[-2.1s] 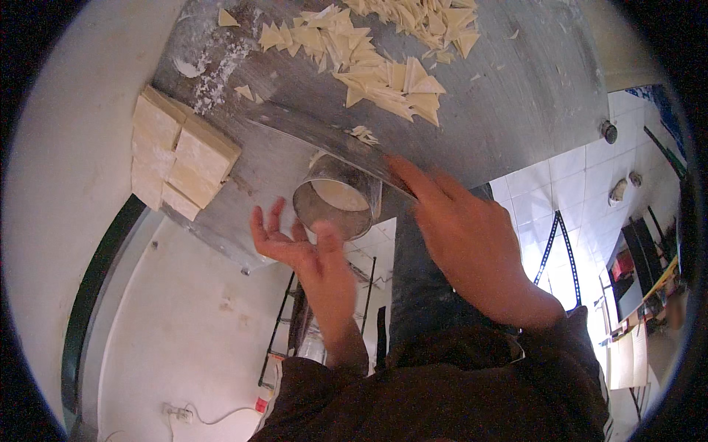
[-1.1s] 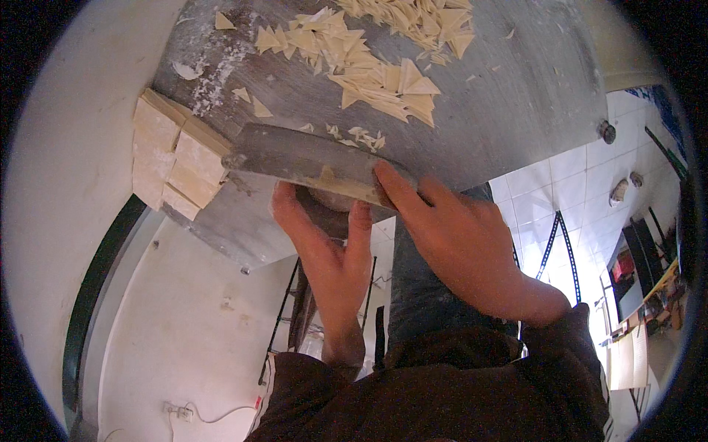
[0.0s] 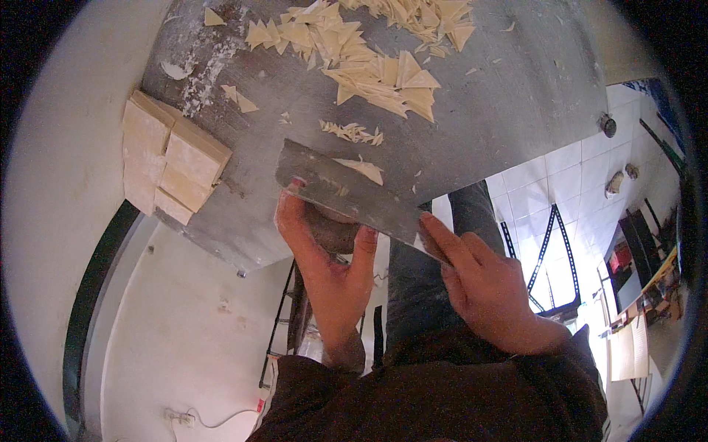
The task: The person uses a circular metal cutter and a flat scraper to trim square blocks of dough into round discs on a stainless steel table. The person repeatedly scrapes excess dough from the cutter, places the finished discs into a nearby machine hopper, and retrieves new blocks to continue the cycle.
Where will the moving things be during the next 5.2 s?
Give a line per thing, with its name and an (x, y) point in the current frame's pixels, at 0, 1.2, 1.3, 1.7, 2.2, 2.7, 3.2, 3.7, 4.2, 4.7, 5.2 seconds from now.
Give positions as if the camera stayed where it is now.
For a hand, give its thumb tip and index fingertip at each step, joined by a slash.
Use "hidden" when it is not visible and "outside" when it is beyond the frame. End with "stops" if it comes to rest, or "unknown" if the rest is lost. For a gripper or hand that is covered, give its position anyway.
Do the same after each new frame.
steel cleaver: (354, 197) (371, 182) (348, 170) (381, 154) (318, 152) (313, 184) (311, 165) (377, 166) (309, 196) (296, 189) (305, 186)
circular metal cutter: (334, 221) (336, 213) (326, 212) (321, 203) (322, 208) (321, 223) (322, 209) (324, 203) (314, 234) (322, 230) (322, 223)
round trimmed dough stack: (358, 171) (339, 203) (332, 206) (329, 190) (326, 197) (330, 152) (324, 197) (329, 192) (334, 163) stops
left hand: (370, 224)/(295, 185) (290, 234)/(280, 198) (282, 238)/(277, 210) (273, 243)/(270, 215) (309, 238)/(269, 224) (355, 210)/(277, 197) (356, 202)/(280, 188) (280, 204)/(281, 173) (339, 226)/(264, 217) (353, 215)/(282, 203) (353, 214)/(284, 197)
right hand: (454, 268)/(431, 217) (437, 265)/(428, 216) (427, 249)/(414, 205) (446, 229)/(431, 192) (434, 220)/(403, 172) (440, 217)/(397, 176) (430, 197)/(395, 161) (461, 237)/(445, 200) (439, 250)/(406, 198) (421, 232)/(387, 192) (424, 229)/(396, 191)

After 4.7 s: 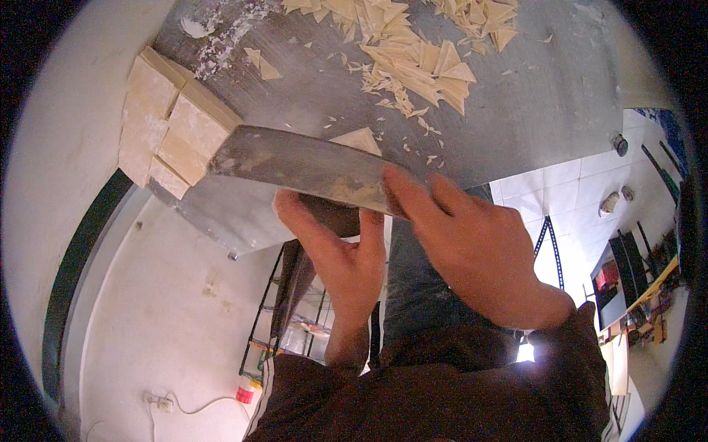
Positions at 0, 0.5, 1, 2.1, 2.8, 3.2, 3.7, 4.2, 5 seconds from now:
steel cleaver: (310, 167) (319, 165) (339, 160) (328, 178) (344, 148) (354, 152) (335, 183) (322, 172) (323, 168)
circular metal cutter: (332, 213) (333, 206) (333, 203) (333, 218) (337, 196) (336, 199) (335, 223) (335, 214) (335, 210)
round trimmed dough stack: (356, 143) (353, 140) (337, 191) (342, 145) (338, 187) (340, 191) (345, 149) (346, 145) (342, 197)
left hand: (367, 200)/(291, 182) (368, 199)/(294, 175) (369, 192)/(294, 172) (363, 203)/(289, 190) (367, 192)/(292, 171) (318, 203)/(282, 180) (371, 205)/(296, 183) (372, 202)/(294, 180) (367, 200)/(295, 174)
right hand: (436, 225)/(406, 180) (439, 222)/(415, 180) (446, 216)/(428, 179) (445, 202)/(409, 162) (453, 183)/(431, 151) (456, 210)/(437, 175) (442, 222)/(417, 181) (439, 208)/(411, 167) (440, 209)/(416, 170)

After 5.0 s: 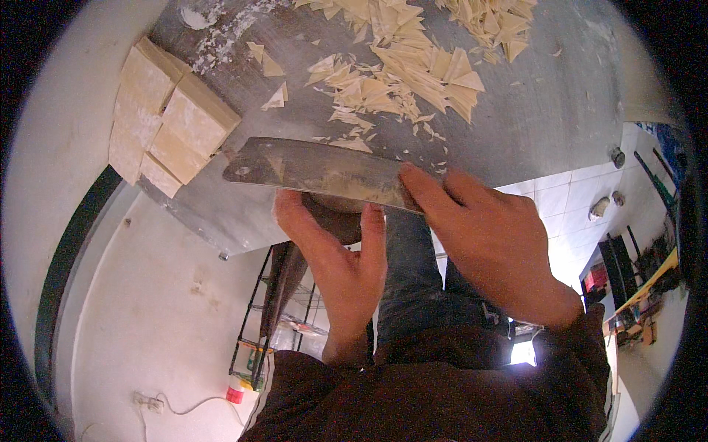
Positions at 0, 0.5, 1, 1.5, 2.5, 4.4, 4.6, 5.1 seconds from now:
steel cleaver: (323, 171) (383, 149) (321, 177) (293, 176) (296, 164) (316, 163) (306, 168) (287, 170)
circular metal cutter: (334, 214) (334, 199) (320, 218) (328, 220) (322, 207) (315, 213) (311, 219) (303, 217)
round trimmed dough stack: (341, 201) (341, 185) (332, 202) (331, 208) (323, 197) (319, 205) stops
left hand: (366, 204)/(294, 176) (350, 201)/(288, 169) (344, 217)/(270, 195) (359, 210)/(289, 188) (354, 202)/(284, 180) (325, 213)/(260, 189) (354, 220)/(267, 193) (341, 207)/(263, 185)
right hand: (439, 215)/(417, 175) (462, 218)/(450, 184) (441, 232)/(417, 187) (408, 213)/(382, 174) (403, 200)/(382, 163) (417, 232)/(400, 190) (414, 236)/(394, 189) (391, 222)/(371, 180)

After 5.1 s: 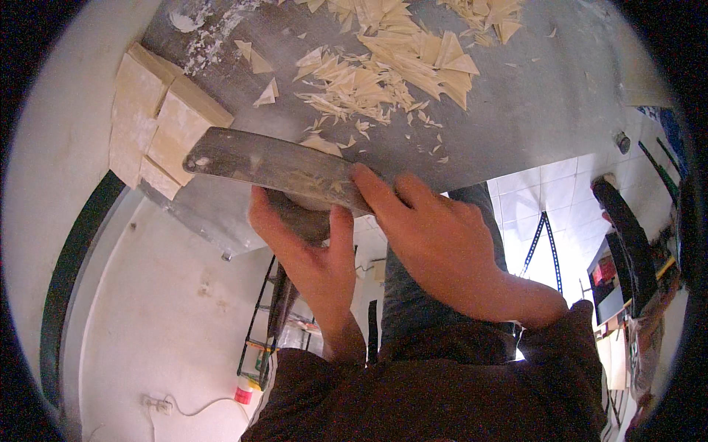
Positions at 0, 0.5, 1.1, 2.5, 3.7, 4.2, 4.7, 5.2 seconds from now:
steel cleaver: (282, 167) (308, 166) (325, 85) (362, 45) stops
circular metal cutter: (301, 214) (302, 205) (305, 197) (344, 209) (575, 78) stops
round trimmed dough stack: (312, 200) (307, 194) (313, 186) (347, 194) (358, 182) (358, 179) (347, 191) (364, 245)
left hand: (339, 203)/(260, 184) (339, 196)/(262, 175) (317, 199)/(251, 171) (261, 264)/(310, 173) (397, 199)/(339, 146) (396, 193)/(353, 145) (355, 231)/(342, 226) (364, 254)/(356, 231)
right hand: (392, 217)/(369, 174) (410, 225)/(394, 187) (396, 159)/(398, 125) (375, 250)/(347, 199) (413, 172)/(384, 141) (415, 170)/(403, 148) (367, 196)/(346, 154) (393, 243)/(387, 207)

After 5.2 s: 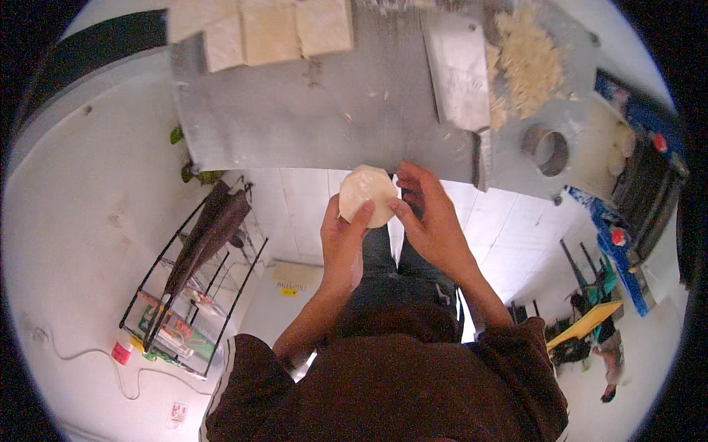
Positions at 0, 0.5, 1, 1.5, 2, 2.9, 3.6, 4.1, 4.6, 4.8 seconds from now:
round trimmed dough stack: (367, 197) (510, 219) (602, 169) (600, 152) hidden hidden (615, 158) (613, 154) (605, 156) (607, 157)
left hand: (367, 202)/(358, 186) (466, 213)/(468, 173) (265, 118)/(251, 107) (293, 220)/(288, 214) (309, 211)/(302, 206) (322, 215)/(317, 211) (319, 216)/(311, 209) (314, 228)/(307, 220) (329, 224)/(322, 219) (322, 218)/(316, 212)
right hand: (397, 200)/(400, 174) (559, 163)/(475, 127) (609, 173)/(602, 150) (602, 154)/(597, 150) (601, 147)/(599, 152) (600, 152)/(598, 159) (598, 132)/(619, 164) (600, 131)/(619, 161) (595, 132)/(607, 178) (597, 131)/(608, 176)

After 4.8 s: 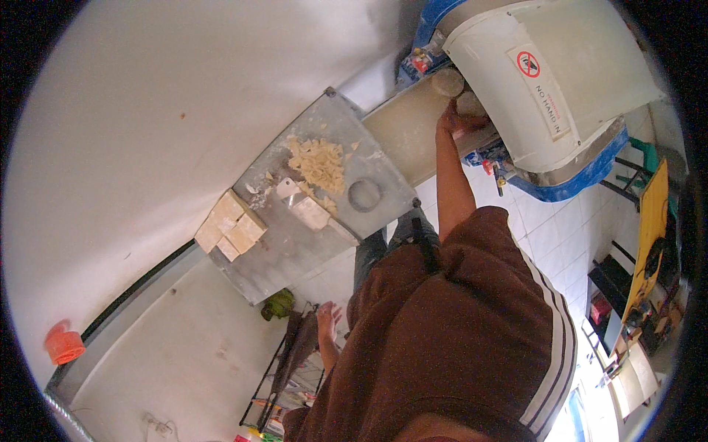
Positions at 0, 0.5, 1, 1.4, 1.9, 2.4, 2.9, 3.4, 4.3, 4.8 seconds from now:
left hand: (330, 303)/(330, 301) (329, 304)/(330, 302) (326, 299)/(326, 297) (332, 301)/(332, 301) (330, 300)/(331, 300) (333, 300)/(333, 300) (313, 290)/(312, 290) (248, 254)/(247, 254) (230, 208)/(226, 214) (225, 210)/(224, 209)
right hand: (453, 94)/(491, 112) (452, 98)/(484, 113) (445, 97)/(489, 105) (448, 96)/(476, 89) (447, 95)/(474, 90) (447, 105)/(475, 88) (433, 130)/(456, 107) (308, 213)/(300, 193) (363, 258)/(363, 241) (392, 269)/(399, 255)

